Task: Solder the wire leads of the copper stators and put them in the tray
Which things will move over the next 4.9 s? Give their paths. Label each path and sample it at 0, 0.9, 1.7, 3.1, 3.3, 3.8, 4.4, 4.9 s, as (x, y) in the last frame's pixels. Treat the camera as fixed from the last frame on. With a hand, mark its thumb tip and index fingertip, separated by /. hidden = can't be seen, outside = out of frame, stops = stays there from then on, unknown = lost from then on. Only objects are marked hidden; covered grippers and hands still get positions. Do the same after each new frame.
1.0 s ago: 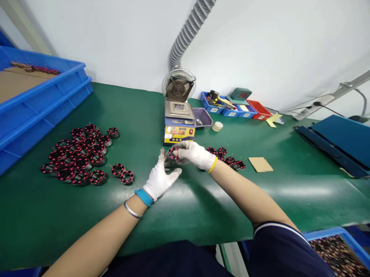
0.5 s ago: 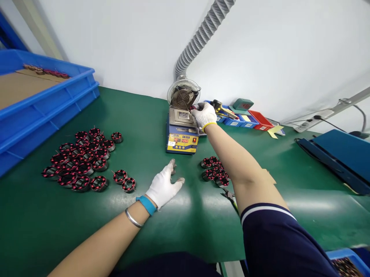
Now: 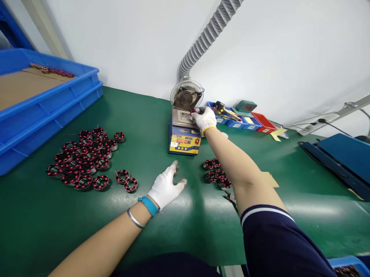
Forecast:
black stator with red copper windings: (195, 112) (193, 147) hidden hidden hidden hidden hidden hidden
black stator with red copper windings: (131, 185) (131, 185) (157, 187) (185, 180) (186, 178) (186, 177) (188, 174) (194, 103)
left hand: (183, 180)/(176, 161) (183, 186)/(180, 170) (158, 190)/(158, 185) (182, 178)/(176, 182) (173, 169)/(169, 175) (169, 166)/(167, 172) (169, 170)/(167, 177) (181, 180)/(179, 179)
right hand: (193, 112)/(196, 110) (192, 154)/(189, 149) (169, 198)/(169, 177) (185, 182)/(184, 170) (187, 180)/(187, 169) (187, 180)/(188, 168) (189, 177)/(190, 165) (193, 110)/(194, 101)

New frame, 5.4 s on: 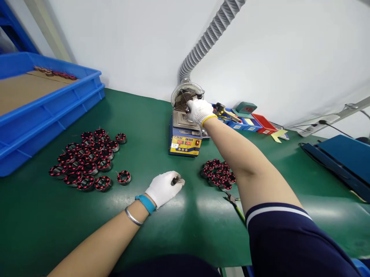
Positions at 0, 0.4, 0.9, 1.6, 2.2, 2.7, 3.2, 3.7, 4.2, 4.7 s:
black stator with red copper windings: (188, 109) (183, 126) (170, 167) (192, 110) (192, 112) (192, 114) (190, 143) (195, 155) (200, 166) (200, 166)
black stator with red copper windings: (124, 178) (124, 178) (124, 178) (124, 178) (124, 178) (124, 178) (124, 178) (128, 178) (173, 181) (170, 183)
left hand: (181, 181)/(180, 180) (176, 170)/(169, 157) (174, 174)/(167, 156) (186, 182)/(175, 160) (185, 181)/(176, 161) (185, 181)/(176, 161) (184, 180)/(176, 162) (141, 181)/(127, 176) (176, 184)/(171, 177) (174, 195)/(168, 167)
right hand: (189, 114)/(188, 107) (184, 127)/(184, 121) (170, 162)/(173, 167) (189, 113)/(192, 110) (189, 112)/(192, 111) (190, 115)/(193, 113) (190, 151)/(187, 147) (194, 171)/(194, 165) (175, 186)/(178, 173) (171, 197)/(175, 177)

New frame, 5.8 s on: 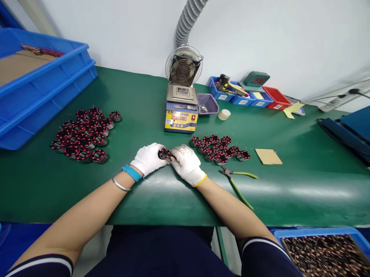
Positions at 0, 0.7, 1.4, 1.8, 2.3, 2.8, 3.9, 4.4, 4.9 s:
black stator with red copper windings: (164, 154) (162, 154) (172, 154) (174, 154) (174, 154) (187, 124) (186, 77) (185, 79) (188, 84)
left hand: (171, 159)/(165, 152) (170, 159)/(164, 151) (169, 160)/(170, 151) (164, 155)/(161, 160) (170, 157)/(166, 164) (164, 144)/(164, 150) (169, 152)/(169, 156) stops
right hand: (171, 158)/(168, 153) (176, 156)/(174, 150) (172, 160)/(175, 149) (173, 158)/(177, 148) (172, 159)/(178, 148) (186, 124)/(188, 115) (185, 87)/(184, 78) (186, 80)/(189, 75) (188, 88)/(190, 79)

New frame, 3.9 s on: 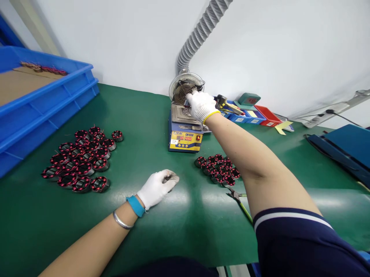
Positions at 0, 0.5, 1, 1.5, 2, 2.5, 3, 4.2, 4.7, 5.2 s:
black stator with red copper windings: (191, 100) (191, 103) (193, 106) (191, 107) (191, 107) (165, 150) (168, 163) (192, 105) (191, 105) hidden
left hand: (178, 178)/(177, 181) (178, 178)/(176, 181) (178, 179)/(177, 181) (178, 179)/(177, 181) (178, 179)/(177, 181) (173, 172)/(161, 154) (175, 176)/(164, 155) (176, 175)/(167, 157) stops
right hand: (190, 109)/(188, 100) (192, 104)/(194, 99) (193, 111)/(195, 102) (192, 111)/(192, 103) (192, 110)/(193, 103) (162, 157)/(166, 140) (167, 158)/(169, 154) (190, 106)/(192, 101) (188, 108)/(191, 102) unknown

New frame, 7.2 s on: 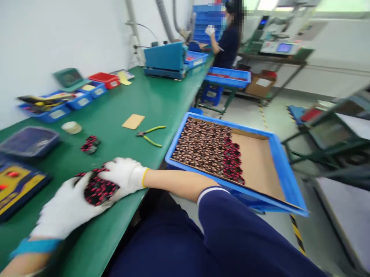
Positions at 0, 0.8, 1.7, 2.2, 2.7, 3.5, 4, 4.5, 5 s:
bunch of black and red stators: (99, 187) (93, 189) (90, 188) (94, 180) (177, 149) (251, 145) (250, 149) stops
right hand: (109, 200)/(101, 176) (103, 204)/(97, 176) (99, 209)/(93, 181) (97, 199)/(97, 178) (179, 169)/(179, 151) (242, 156)/(248, 151) (241, 155)/(249, 149) (244, 156)/(250, 148) (244, 159)/(249, 152)

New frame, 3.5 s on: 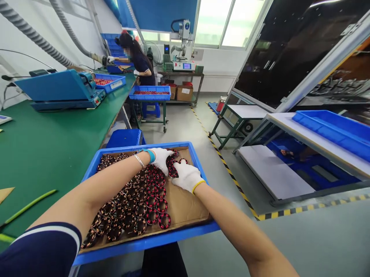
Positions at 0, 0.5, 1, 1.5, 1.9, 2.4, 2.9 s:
bunch of black and red stators: (172, 164) (173, 168) (173, 168) (174, 168) (175, 169) (175, 170) (173, 178)
left hand: (167, 175)/(175, 153) (179, 152)/(171, 151) (181, 155)/(173, 152) (174, 155)/(166, 152) (172, 160)/(172, 152) (175, 154)/(167, 150) (152, 175)/(150, 168)
right hand: (169, 179)/(175, 168) (167, 178)/(175, 166) (170, 179)/(175, 165) (172, 181)/(176, 169) (173, 181)/(177, 169) (172, 182)/(176, 168) (170, 189)/(174, 176)

